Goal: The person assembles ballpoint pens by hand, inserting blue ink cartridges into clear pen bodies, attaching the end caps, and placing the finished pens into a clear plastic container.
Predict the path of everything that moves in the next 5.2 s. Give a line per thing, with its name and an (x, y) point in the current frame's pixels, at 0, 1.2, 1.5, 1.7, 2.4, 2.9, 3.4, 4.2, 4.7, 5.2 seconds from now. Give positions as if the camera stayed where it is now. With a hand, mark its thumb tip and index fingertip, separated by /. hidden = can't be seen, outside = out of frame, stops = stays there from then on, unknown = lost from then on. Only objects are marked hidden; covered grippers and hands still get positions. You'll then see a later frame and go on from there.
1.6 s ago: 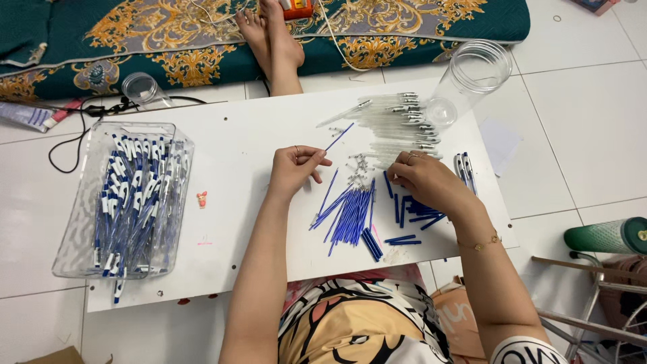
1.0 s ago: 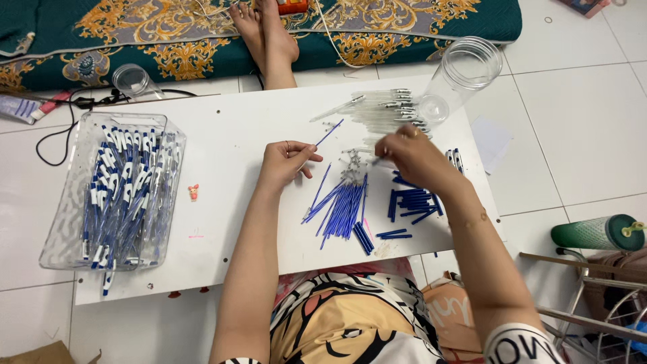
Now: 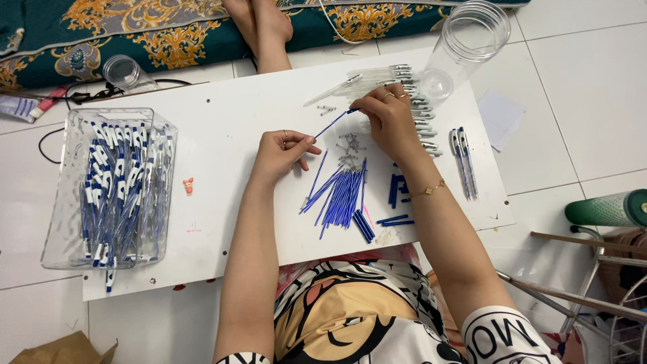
blue ink cartridge: (329, 126) (321, 138) (320, 140) hidden hidden hidden hidden hidden hidden hidden
blue pen end cap: (355, 109) (339, 125) (327, 134) (326, 135) (321, 137) (325, 132) (333, 130) stops
left hand: (313, 140)/(314, 141) (319, 154)/(316, 151) (324, 143)/(322, 140) (326, 142)/(323, 141) (324, 141)/(317, 128) (320, 138)/(322, 132) (321, 138)/(324, 132) (321, 139)/(321, 131) (323, 139)/(324, 134) (326, 141)/(327, 136)
right hand: (361, 102)/(352, 107) (355, 116)/(335, 124) (348, 125)/(329, 130) (343, 129)/(324, 136) (341, 124)/(325, 133) (339, 124)/(327, 131) (338, 126)/(330, 126) (337, 135)/(335, 119) (341, 124)/(334, 123) (336, 135)/(330, 132)

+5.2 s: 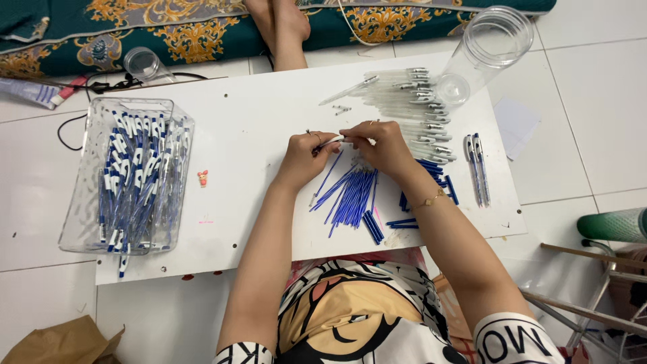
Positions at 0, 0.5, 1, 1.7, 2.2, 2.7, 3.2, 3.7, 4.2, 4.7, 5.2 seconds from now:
clear pen body with white clip: (320, 146) (322, 143) (326, 134) (326, 135) (325, 134) (326, 136) (325, 135) (251, 123) (126, 207) hidden hidden
blue pen end cap: (348, 132) (347, 133) (359, 120) (357, 125) (357, 123) (357, 124) (356, 125) hidden hidden hidden hidden
blue ink cartridge: (329, 174) (329, 174) (329, 174) (329, 174) (329, 174) (329, 174) (329, 174) (329, 174) (329, 174) (329, 174) (329, 142)
left hand: (338, 142)/(340, 137) (338, 140)/(339, 130) (331, 137)/(331, 132) (329, 137)/(331, 132) (327, 134)/(329, 130) (329, 136)/(331, 131) (330, 136)/(330, 131) (247, 132)/(246, 133) (128, 213)/(127, 213) (237, 174)/(235, 165) (318, 147)/(322, 140)
right hand: (348, 136)/(343, 133) (348, 135)/(344, 128) (362, 119)/(358, 117) (360, 121)/(357, 120) (359, 120)/(356, 115) (359, 123)/(355, 118) (357, 125)/(354, 116) (389, 100)/(384, 96) (373, 133)/(366, 123) (373, 130)/(377, 129) (356, 137)/(362, 125)

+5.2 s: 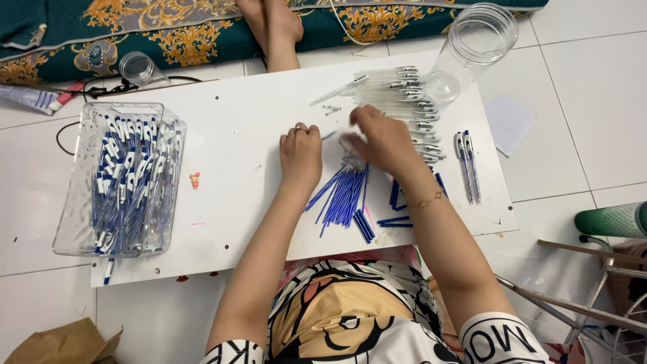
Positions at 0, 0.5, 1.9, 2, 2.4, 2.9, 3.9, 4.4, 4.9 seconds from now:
blue ink cartridge: (319, 141) (315, 140) (316, 144) (314, 143) (315, 142) (316, 146) (273, 134) (268, 133) (264, 134)
clear pen body with white clip: hidden hidden hidden hidden (372, 118) (359, 124) (271, 117) (263, 117) (253, 119)
left hand: (310, 145)/(313, 139) (312, 139)/(307, 143) (326, 140)/(327, 139) (324, 139)/(324, 138) (323, 138)/(322, 141) (326, 140)/(325, 143) (267, 116)/(282, 124) (252, 116)/(270, 122) (237, 117)/(260, 121)
right hand: (346, 135)/(352, 123) (344, 139)/(343, 140) (350, 119)/(344, 115) (401, 95)/(373, 99) (415, 86)/(390, 106) (395, 89)/(373, 110) (381, 113)/(378, 113) (401, 197)/(389, 187) (371, 167)/(370, 161)

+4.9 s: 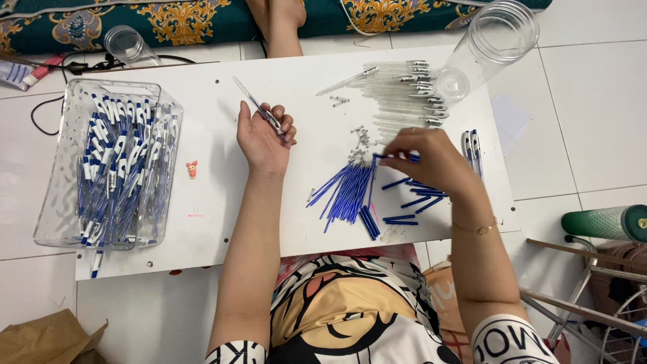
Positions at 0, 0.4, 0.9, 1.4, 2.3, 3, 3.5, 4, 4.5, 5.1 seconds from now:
blue ink cartridge: (272, 121) (276, 120) (280, 119) (279, 117) (266, 100) (284, 100) (268, 96) (276, 94) (276, 95) hidden
clear pen body with white clip: (259, 105) (260, 109) (261, 108) (262, 106) (272, 104) (289, 105) (277, 102) (287, 103) (288, 105) (205, 94)
blue pen end cap: (387, 157) (311, 139) (307, 134) (304, 135) (313, 130) (321, 131) (315, 134) (321, 135) (324, 135) (232, 115)
left hand: (242, 101)/(266, 108) (249, 99)/(267, 107) (251, 99)/(269, 105) (252, 99)/(271, 103) (262, 106)/(286, 103) (272, 112)/(304, 109) (251, 111)/(289, 106) (259, 114)/(301, 112) (261, 114)/(303, 114) (243, 106)/(237, 106)
right hand: (383, 162)/(382, 156) (306, 141)/(307, 135) (313, 131)/(309, 138) (313, 133)/(307, 142) (321, 128)/(314, 140) (322, 128)/(317, 138) (319, 137)/(317, 139) (320, 136)/(320, 136) (322, 133)/(325, 130) (338, 117)/(333, 131)

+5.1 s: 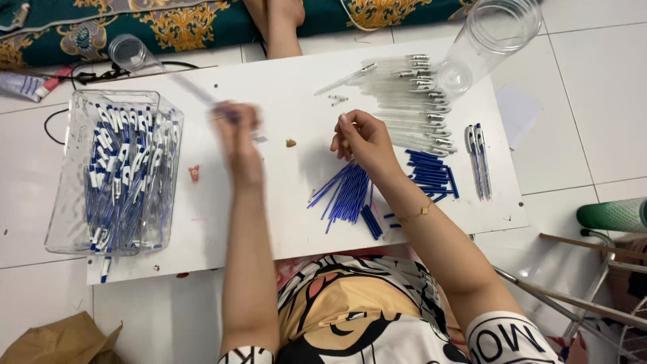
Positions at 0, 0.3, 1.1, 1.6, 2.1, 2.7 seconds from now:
clear pen body with white clip: (205, 97) (84, 150) hidden hidden hidden hidden
blue ink cartridge: hidden hidden (333, 179) (333, 179) (333, 179) (331, 155)
left hand: (243, 108)/(237, 107) (101, 164)/(101, 176) (279, 153)/(274, 141) (351, 122)/(350, 112) (348, 136)/(345, 126) (342, 158)/(340, 154)
right hand: (340, 116)/(335, 130) (364, 107)/(362, 116) (359, 129)/(357, 122) (389, 107)/(398, 105) (376, 121)/(380, 115) (377, 122)/(379, 116)

